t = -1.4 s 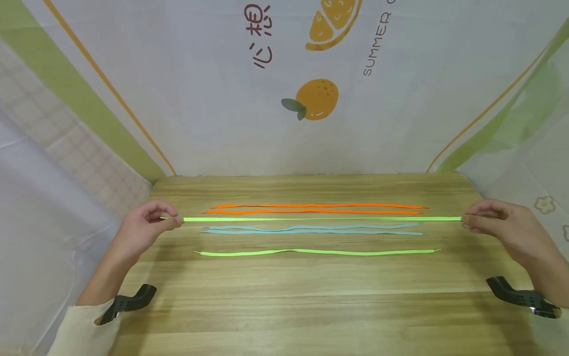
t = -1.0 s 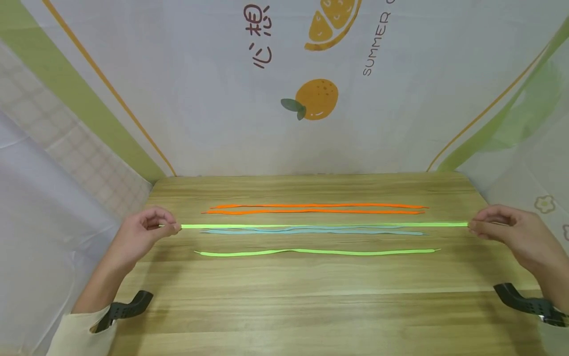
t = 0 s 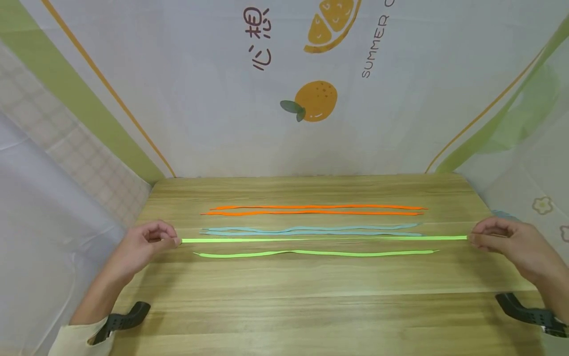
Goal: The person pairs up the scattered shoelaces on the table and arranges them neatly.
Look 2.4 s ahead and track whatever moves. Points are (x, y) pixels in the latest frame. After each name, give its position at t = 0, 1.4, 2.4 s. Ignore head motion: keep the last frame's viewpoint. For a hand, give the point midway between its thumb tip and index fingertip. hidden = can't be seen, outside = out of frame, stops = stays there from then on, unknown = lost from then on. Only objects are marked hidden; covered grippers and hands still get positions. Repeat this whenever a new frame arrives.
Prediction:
neon green shoelace: (324, 238) (321, 257) hidden
left hand: (173, 240) (182, 259) unknown
right hand: (467, 238) (453, 253) unknown

